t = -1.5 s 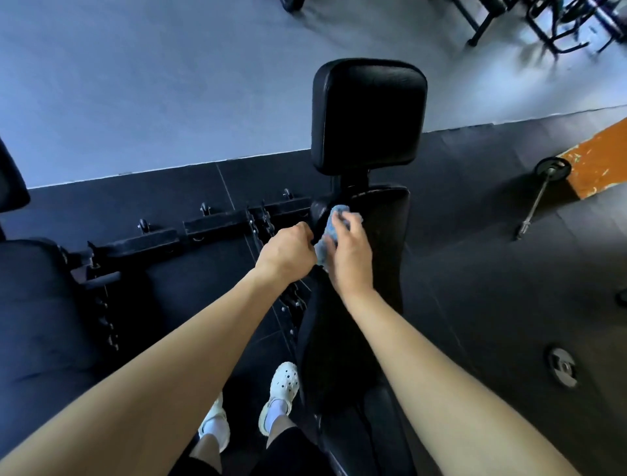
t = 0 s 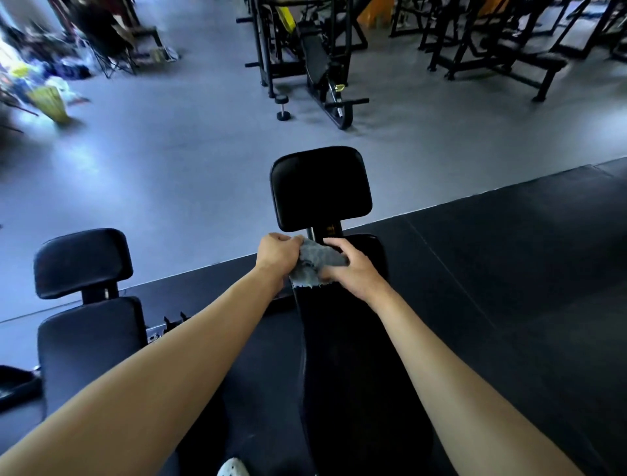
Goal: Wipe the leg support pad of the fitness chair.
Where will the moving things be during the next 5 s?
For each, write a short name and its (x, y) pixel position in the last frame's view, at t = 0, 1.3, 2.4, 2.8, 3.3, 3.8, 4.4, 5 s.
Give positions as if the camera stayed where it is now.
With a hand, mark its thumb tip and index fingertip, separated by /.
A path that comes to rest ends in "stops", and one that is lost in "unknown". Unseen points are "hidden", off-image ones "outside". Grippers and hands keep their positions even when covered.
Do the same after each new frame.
light blue cleaning cloth: (313, 261) (313, 307) (332, 254) (336, 254) (340, 253) (344, 251) (341, 249) (325, 259)
left hand: (301, 234)/(299, 246) (314, 293)/(331, 284) (288, 264)/(295, 255) (287, 259)/(291, 255) (287, 261)/(292, 254) (286, 261)/(291, 254) (284, 260)/(290, 254) (300, 268)/(295, 252)
right hand: (315, 273)/(319, 245) (345, 289)/(359, 298) (305, 274)/(308, 253) (331, 239)/(334, 233) (335, 241)/(338, 233) (337, 240)/(340, 233) (341, 230)/(341, 236) (322, 261)/(322, 240)

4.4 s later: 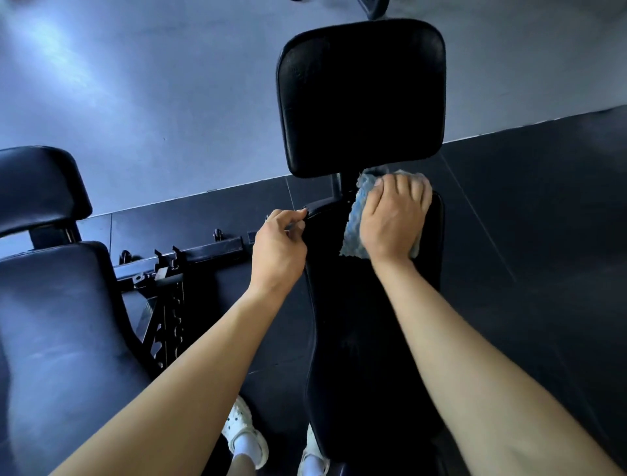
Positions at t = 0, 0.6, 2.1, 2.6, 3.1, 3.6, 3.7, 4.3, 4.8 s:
light blue cleaning cloth: (382, 210) (356, 224) (416, 228) (417, 247) (407, 287) (333, 253) (320, 242) (333, 309) (327, 249)
left hand: (295, 222)/(304, 212) (319, 237)/(312, 211) (319, 242)/(305, 211) (315, 243)/(305, 209) (299, 262)/(298, 216) (263, 282)/(262, 265) (254, 292)/(256, 275) (247, 325)/(258, 326) (260, 323)/(270, 326)
right hand: (387, 181)/(384, 188) (351, 226)/(355, 193) (425, 207)/(448, 203) (428, 226)/(450, 232) (397, 280)/(426, 284) (313, 289)/(323, 250) (309, 278)/(306, 235) (305, 344)/(319, 329) (303, 283)/(316, 271)

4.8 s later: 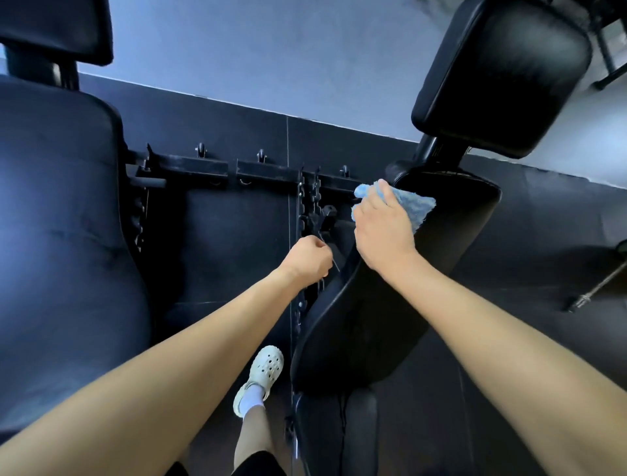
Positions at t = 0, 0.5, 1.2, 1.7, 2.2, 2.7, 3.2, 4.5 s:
light blue cleaning cloth: (398, 206) (374, 205) (349, 227) (340, 300) (361, 260) (348, 230) (323, 311) (328, 283)
left hand: (321, 255)/(327, 261) (318, 268)/(330, 265) (315, 285)/(328, 281) (306, 299)/(315, 298) (319, 276)/(330, 278) (313, 275)/(325, 278) (314, 262)/(304, 267) (327, 247)/(319, 225)
right hand: (363, 230)/(374, 223) (369, 225)/(372, 217) (358, 258)/(357, 252) (331, 325)/(329, 322) (348, 279)/(345, 276) (368, 247)/(360, 246) (343, 285)/(328, 263) (358, 277)/(361, 263)

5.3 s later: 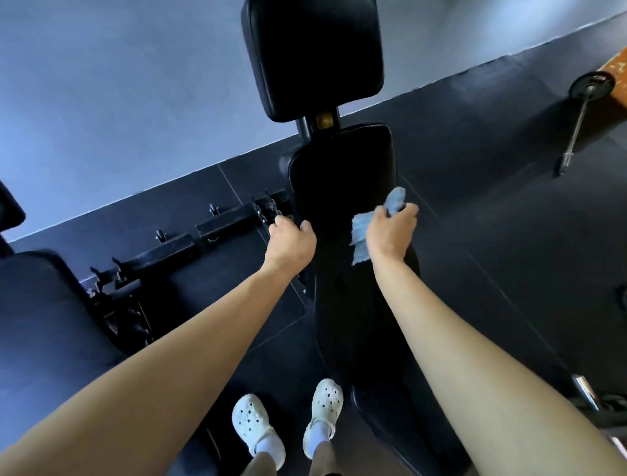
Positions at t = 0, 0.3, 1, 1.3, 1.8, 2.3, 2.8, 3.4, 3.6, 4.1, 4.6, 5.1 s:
light blue cleaning cloth: (374, 226) (327, 210) (343, 187) (342, 210) (343, 200) (343, 188) (342, 192) (358, 181) (376, 231) (373, 177) (396, 222) (406, 234)
left hand: (304, 221)/(294, 228) (302, 191)/(302, 207) (297, 195)/(289, 206) (298, 196)/(288, 207) (299, 196)/(286, 202) (301, 195)/(289, 201) (299, 209)/(284, 207) (337, 238)/(310, 250) (336, 240)/(307, 249) (363, 239)/(347, 235) (374, 246)/(371, 245) (371, 249)/(369, 247)
right hand: (388, 206)/(395, 207) (307, 233)/(307, 216) (340, 199)/(345, 190) (333, 221)/(336, 211) (337, 208)/(343, 205) (338, 203)/(343, 197) (335, 198)/(338, 190) (356, 191)/(359, 184) (368, 241)/(373, 235) (372, 188)/(377, 183) (392, 228)/(392, 225) (399, 243)/(399, 235)

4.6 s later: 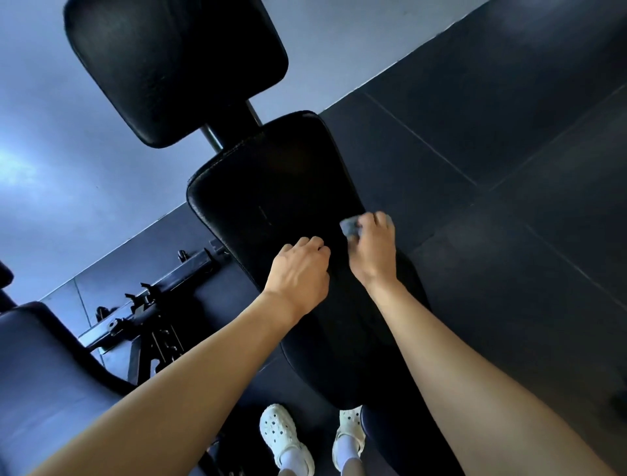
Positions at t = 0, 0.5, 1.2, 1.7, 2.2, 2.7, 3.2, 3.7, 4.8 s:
light blue cleaning cloth: (359, 226) (378, 237) (369, 215) (373, 225) (366, 246) (302, 277) (282, 287) (275, 305) (305, 315)
left hand: (320, 265)/(321, 261) (318, 268)/(322, 264) (316, 266)/(320, 254) (322, 267)/(324, 261) (315, 283)/(322, 266) (255, 304)/(266, 301) (240, 300)/(242, 307) (251, 307)/(266, 298) (257, 282)/(275, 288)
right hand: (354, 234)/(354, 229) (370, 249)/(369, 239) (372, 202)/(362, 219) (380, 229)/(369, 233) (356, 267)/(353, 245) (293, 296)/(290, 283) (284, 283)/(284, 265) (275, 319)/(272, 304) (300, 303)/(303, 300)

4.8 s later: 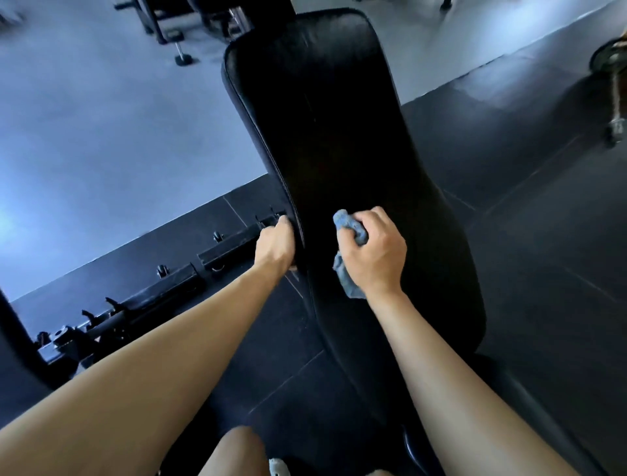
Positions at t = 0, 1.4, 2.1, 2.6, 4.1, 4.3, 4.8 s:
light blue cleaning cloth: (349, 247) (304, 252) (295, 231) (292, 228) (374, 201) (407, 186) (419, 209)
left hand: (282, 222)/(301, 238) (259, 252)/(302, 272) (258, 242)/(296, 254) (269, 244)/(304, 251) (277, 236)/(313, 254) (287, 223)/(299, 233) (329, 235)/(301, 254)
right hand: (344, 228)/(346, 229) (296, 289)/(297, 278) (287, 271)/(283, 255) (297, 255)/(287, 235) (369, 220)/(374, 189) (391, 199)/(405, 173) (407, 220)/(413, 199)

